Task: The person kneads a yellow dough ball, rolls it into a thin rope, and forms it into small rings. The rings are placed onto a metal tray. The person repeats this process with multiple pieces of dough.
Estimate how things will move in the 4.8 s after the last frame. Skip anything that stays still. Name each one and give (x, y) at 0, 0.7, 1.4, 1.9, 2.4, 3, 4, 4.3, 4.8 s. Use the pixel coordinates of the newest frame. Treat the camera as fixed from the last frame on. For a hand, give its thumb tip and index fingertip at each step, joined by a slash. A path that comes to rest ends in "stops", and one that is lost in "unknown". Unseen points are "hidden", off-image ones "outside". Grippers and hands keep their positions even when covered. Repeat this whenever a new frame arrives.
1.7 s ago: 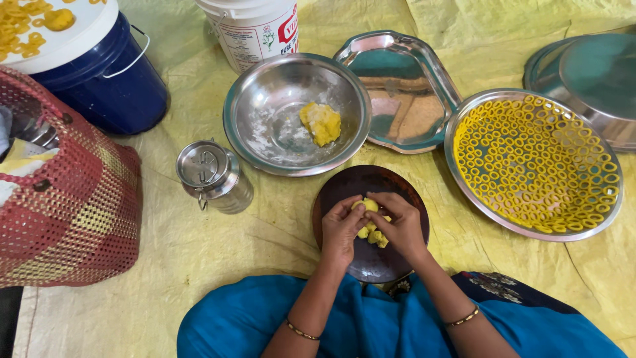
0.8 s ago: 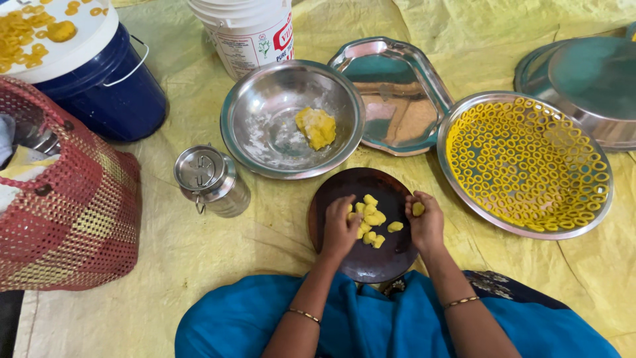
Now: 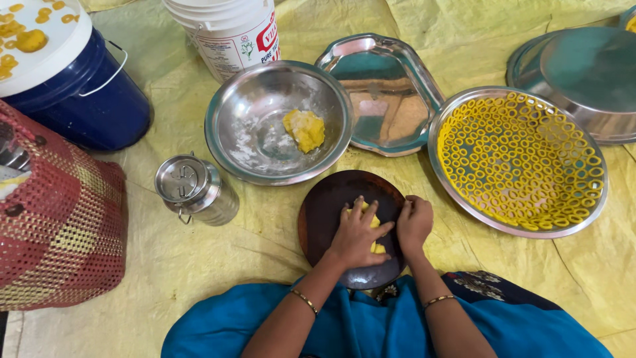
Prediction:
bunch of small yellow dough lumps: (371, 227) (370, 226) (281, 148) (313, 154) (307, 153) stops
left hand: (385, 259)/(389, 225) (384, 247)/(382, 225) (256, 128)/(280, 135) (305, 130)/(301, 137) (302, 165)/(313, 164) (331, 222)/(354, 205) (329, 216)/(357, 210) (365, 269)/(365, 267) (368, 315)/(373, 308)
right hand: (408, 201)/(409, 198) (409, 200)/(409, 198) (396, 200)/(397, 197) (388, 203)/(389, 199) (361, 214)/(358, 214) (360, 205)/(363, 175) (375, 188)/(377, 173) (353, 212)/(358, 189) (505, 203)/(504, 207)

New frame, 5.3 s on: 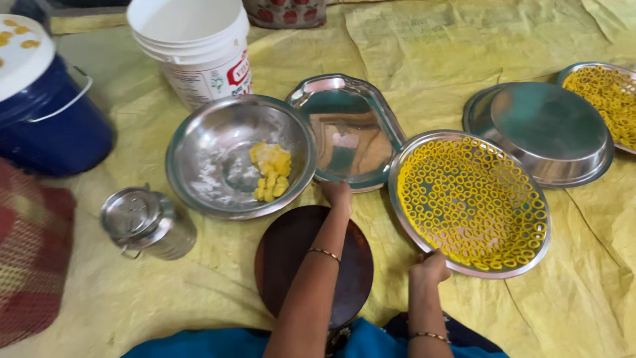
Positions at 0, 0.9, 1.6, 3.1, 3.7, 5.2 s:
round steel plate of dough rings: (469, 204) (481, 218) (415, 174) (328, 70) stops
oblong scalloped steel tray: (345, 131) (350, 120) (359, 75) (466, 157) (474, 177) (422, 208)
left hand: (345, 174)/(326, 173) (353, 161)/(349, 161) (342, 118)/(342, 120) (415, 250)/(434, 224) (410, 264)/(406, 246) (392, 289)/(375, 261)
right hand: (437, 248)/(440, 250) (468, 274)/(475, 285) (410, 225)/(453, 232) (525, 215)/(532, 204) (515, 213)/(523, 194) (473, 243)/(487, 241)

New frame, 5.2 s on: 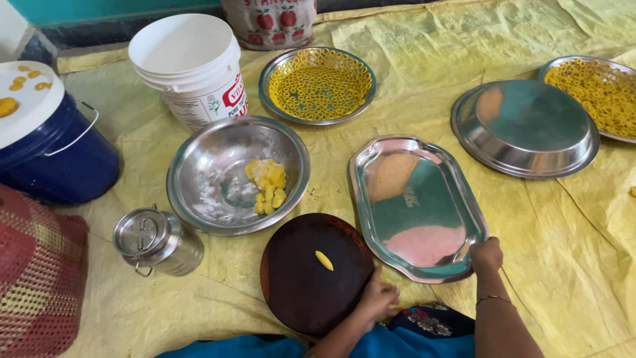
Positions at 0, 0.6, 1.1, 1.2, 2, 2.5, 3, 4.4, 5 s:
yellow dough piece: (324, 261) (324, 261) (324, 261) (324, 261) (312, 284) (317, 257) (321, 235) (302, 282) (312, 241)
left hand: (399, 291)/(380, 265) (354, 355)/(360, 343) (340, 357)/(345, 347) outside (300, 267)/(298, 265) (309, 270)/(302, 267) (308, 275)/(299, 271) (298, 281)/(292, 275) (294, 289)/(286, 284)
right hand: (475, 240)/(488, 236) (467, 229)/(479, 220) (376, 244)/(381, 244) (379, 243)/(382, 241) (302, 279)/(316, 250) (323, 234)/(342, 206) (336, 211)/(354, 189) (312, 294)/(326, 257) (325, 205)/(347, 184)

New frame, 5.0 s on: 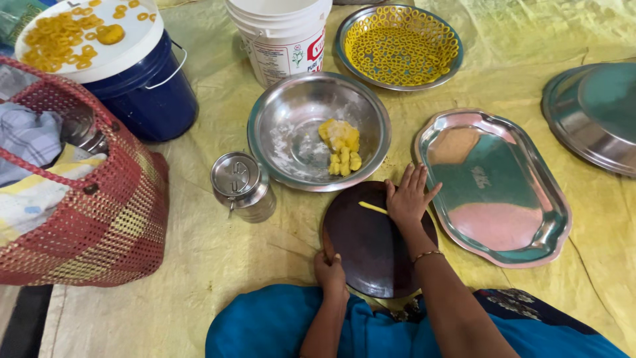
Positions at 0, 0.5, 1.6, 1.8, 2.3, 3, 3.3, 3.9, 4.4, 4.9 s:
yellow dough piece: (383, 210) (383, 254) (385, 253) (387, 249) (385, 228) (383, 226) (385, 219) (383, 244) (385, 231) (384, 244)
left hand: (338, 254)/(330, 249) (343, 243)/(335, 239) (349, 236)/(336, 224) (350, 236)/(337, 225) (348, 235)/(336, 224) (344, 238)/(333, 224) (343, 240)/(335, 226) (339, 235)/(330, 222) (340, 233)/(335, 223) (341, 236)/(337, 226)
right hand: (385, 177)/(411, 158) (363, 269)/(383, 237) (380, 258)/(396, 224) (389, 231)/(403, 203) (384, 207)/(398, 179) (379, 201)/(389, 173) (379, 195)/(390, 166) (402, 259)/(418, 228) (383, 249)/(399, 222) (375, 277)/(391, 246)

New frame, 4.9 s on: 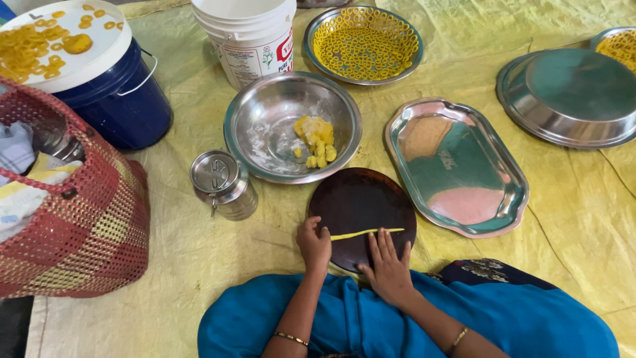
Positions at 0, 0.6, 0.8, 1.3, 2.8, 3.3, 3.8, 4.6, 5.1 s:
yellow dough piece: (366, 232) (366, 238) (361, 247) (346, 224) (353, 243) (347, 230) (353, 223) (351, 230) (358, 230)
left hand: (325, 228)/(320, 220) (329, 227)/(311, 213) (395, 265)/(374, 227) (400, 204)/(375, 172) (419, 242)/(406, 203) (403, 229)/(390, 194) (401, 208)/(385, 176) (406, 231)/(393, 192) (418, 246)/(412, 208)
right hand: (360, 265)/(373, 234) (395, 220)/(419, 196) (438, 195)/(468, 183) (457, 192)/(486, 184) (452, 193)/(472, 182) (454, 192)/(472, 182) (450, 193)/(469, 183) (454, 193)/(469, 182) (471, 196)/(484, 187)

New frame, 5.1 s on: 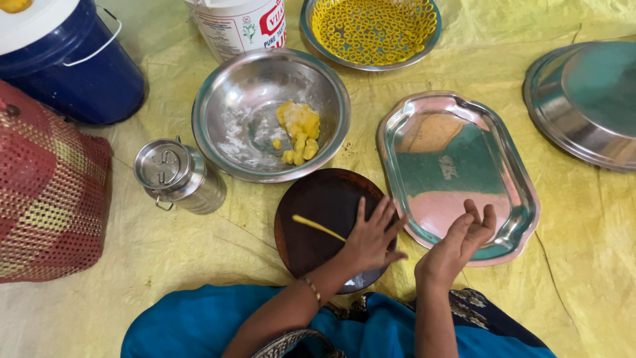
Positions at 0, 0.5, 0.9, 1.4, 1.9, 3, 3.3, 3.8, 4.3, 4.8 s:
yellow dough piece: (338, 236) (336, 235) (338, 237) (338, 236) (317, 252) stops
left hand: (407, 256)/(406, 214) (410, 236)/(402, 194) (410, 256)/(407, 213) (391, 191)/(369, 162) (311, 240)/(310, 227) (354, 239)/(357, 224) (358, 238)/(361, 232) (338, 219)/(342, 228) (290, 203)/(302, 191) (286, 217)/(327, 204)
right hand: (469, 216)/(487, 206) (465, 214)/(481, 203) (465, 215)/(481, 203) (456, 208)/(473, 197) (418, 203)/(417, 194) (365, 230)/(373, 212) (390, 222)/(385, 208) (361, 229)/(364, 209) (298, 270)/(304, 241) (313, 199)/(332, 179)

